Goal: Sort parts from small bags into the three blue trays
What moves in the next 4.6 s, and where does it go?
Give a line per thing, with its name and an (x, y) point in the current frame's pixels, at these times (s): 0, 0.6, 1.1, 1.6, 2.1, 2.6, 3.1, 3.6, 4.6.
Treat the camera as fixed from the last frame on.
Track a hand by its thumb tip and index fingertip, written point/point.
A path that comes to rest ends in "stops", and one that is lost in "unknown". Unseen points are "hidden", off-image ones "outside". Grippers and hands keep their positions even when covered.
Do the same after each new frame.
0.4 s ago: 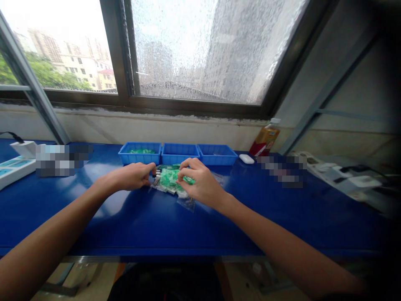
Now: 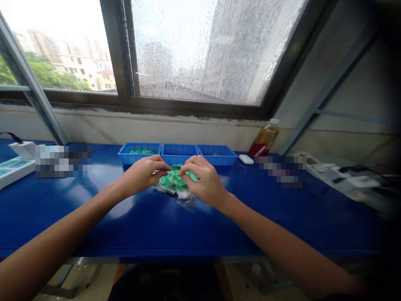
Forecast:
silver metal cylinder: (170, 169) (178, 169) (178, 168) (177, 168) (198, 152) (196, 154) hidden hidden hidden
silver metal cylinder: hidden hidden hidden hidden (156, 172) (156, 168) (174, 173) (175, 169) (176, 167)
left hand: (166, 170)/(170, 171) (177, 168)/(177, 169) (175, 166)/(173, 174) (176, 170)/(175, 171) (153, 172)/(154, 170) (154, 168)/(151, 172) (171, 170)/(167, 182) (172, 169)/(173, 173) (172, 169)/(170, 174)
right hand: (183, 173)/(181, 177) (177, 174)/(180, 173) (177, 174)/(178, 166) (179, 170)/(179, 170) (198, 152)/(199, 153) (197, 155)/(199, 155) (178, 176)/(174, 174) (176, 174)/(178, 174) (176, 174)/(176, 165)

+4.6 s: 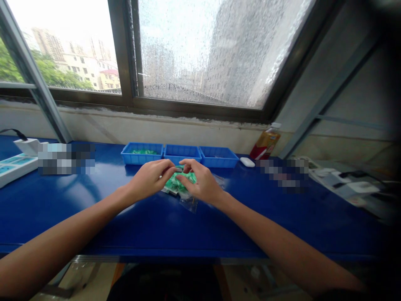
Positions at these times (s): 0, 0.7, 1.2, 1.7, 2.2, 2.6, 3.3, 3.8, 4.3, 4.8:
silver metal cylinder: (179, 168) (197, 156) hidden hidden hidden hidden hidden hidden hidden hidden
silver metal cylinder: hidden (158, 171) (157, 168) (176, 172) (178, 168) (179, 167) (185, 161) hidden hidden hidden
small clear bag of parts: (189, 202) (189, 202) (189, 202) (189, 202) (189, 202) (189, 202) (189, 202) (192, 201) (177, 165) (182, 166)
left hand: (175, 170)/(173, 175) (156, 174)/(157, 171) (155, 166)/(153, 169) (175, 168)/(170, 178) (176, 171)/(176, 169) (177, 171)/(177, 168) (179, 176)/(176, 180) (186, 204)/(187, 201) (171, 161)/(170, 163) (178, 169)/(178, 172)
right hand: (179, 175)/(179, 166) (198, 155)/(200, 157) (197, 155)/(199, 155) (178, 175)/(178, 171) (182, 171)/(182, 172) (182, 170)/(184, 173) (188, 163)/(188, 165) (197, 155)/(198, 153) (186, 161)/(182, 158) (188, 167)/(186, 166)

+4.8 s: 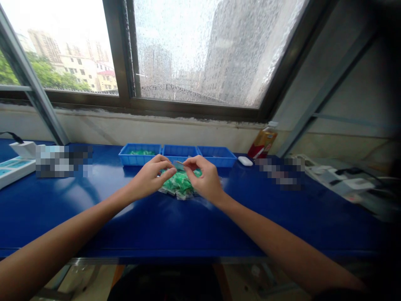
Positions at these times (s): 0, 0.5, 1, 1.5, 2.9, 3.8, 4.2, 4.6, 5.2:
small clear bag of parts: (179, 166) (177, 166) (195, 152) hidden hidden hidden hidden hidden hidden
small clear bag of parts: hidden hidden hidden (156, 167) (177, 174) (188, 151) hidden hidden hidden
silver metal cylinder: hidden hidden hidden hidden hidden hidden hidden (158, 167) (175, 173)
left hand: (175, 169)/(175, 172) (171, 165)/(170, 167) (166, 171)/(160, 174) (156, 162)/(151, 165) (175, 172)/(174, 160) (173, 176)/(171, 171) (161, 170)/(161, 169) (157, 167)/(156, 168) (173, 170)/(171, 180)
right hand: (185, 166)/(183, 166) (180, 171)/(177, 171) (200, 152)/(199, 152) (197, 158)/(198, 155) (186, 168)/(181, 170) (198, 156)/(198, 157) (207, 157)/(209, 153) (180, 189)/(179, 192) (180, 183)/(177, 175)

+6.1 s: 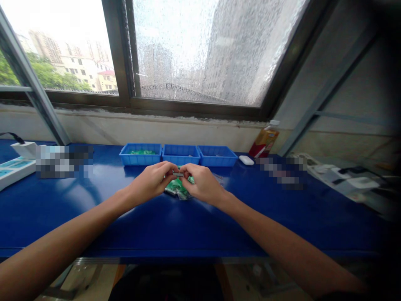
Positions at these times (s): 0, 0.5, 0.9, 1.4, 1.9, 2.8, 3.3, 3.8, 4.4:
silver metal cylinder: (179, 174) (176, 172) (177, 169) (198, 155) (191, 157) hidden hidden hidden hidden
silver metal cylinder: hidden hidden hidden hidden (160, 174) (175, 170) stops
left hand: (174, 176)/(176, 174) (174, 170)/(172, 177) (174, 173)/(175, 173) (156, 183)/(156, 182) (160, 174)/(157, 177) (174, 175)/(172, 172) (173, 173)/(172, 175) (174, 172)/(173, 171) (174, 173)/(175, 175)
right hand: (183, 178)/(180, 178) (179, 178)/(178, 174) (179, 174)/(178, 171) (198, 155)/(200, 155) (196, 156)/(197, 156) (178, 171)/(180, 177) (178, 176)/(178, 175) (180, 173)/(179, 175) (182, 169)/(184, 183)

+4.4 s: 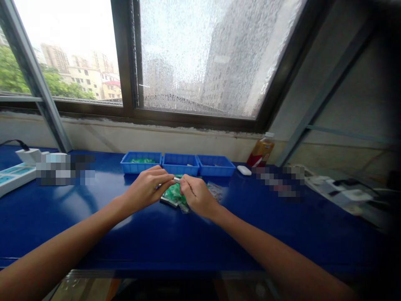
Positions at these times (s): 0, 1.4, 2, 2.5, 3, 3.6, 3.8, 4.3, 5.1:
silver metal cylinder: (177, 179) (191, 165) hidden hidden hidden hidden hidden hidden hidden
silver metal cylinder: hidden (160, 186) (165, 178) (175, 181) (174, 173) (181, 169) (180, 168) (180, 171) (191, 160)
left hand: (174, 182)/(175, 184) (157, 188)/(157, 186) (165, 177)/(159, 184) (95, 173)/(83, 173) (166, 177)/(172, 171) (178, 165)/(176, 175) (178, 170)/(180, 168) (177, 170)/(179, 173) (164, 181)/(165, 180)
right hand: (181, 179)/(183, 192) (198, 163)/(200, 164) (170, 187)/(170, 176) (172, 183)/(173, 183) (177, 173)/(177, 180) (184, 172)/(182, 169) (183, 170)/(182, 171) (183, 171)/(181, 174) (191, 162)/(193, 162)

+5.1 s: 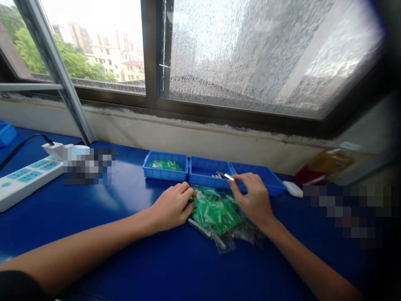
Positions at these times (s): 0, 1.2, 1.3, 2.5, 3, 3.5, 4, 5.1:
silver metal cylinder: hidden hidden (189, 201) (205, 209) (204, 211) (213, 192) (220, 179) hidden
left hand: (193, 203)/(194, 200) (188, 203)/(191, 199) (187, 211)/(194, 202) (202, 212)/(203, 209) (202, 217)/(203, 208) (194, 209)/(190, 210) (196, 229)/(191, 220) (198, 217)/(199, 209)
right hand: (230, 181)/(231, 179) (226, 186)/(226, 181) (226, 188)/(227, 184) (211, 214)/(210, 213) (211, 214)/(210, 217) (218, 198)/(218, 196) (225, 182)/(227, 182) (205, 217)/(204, 213)

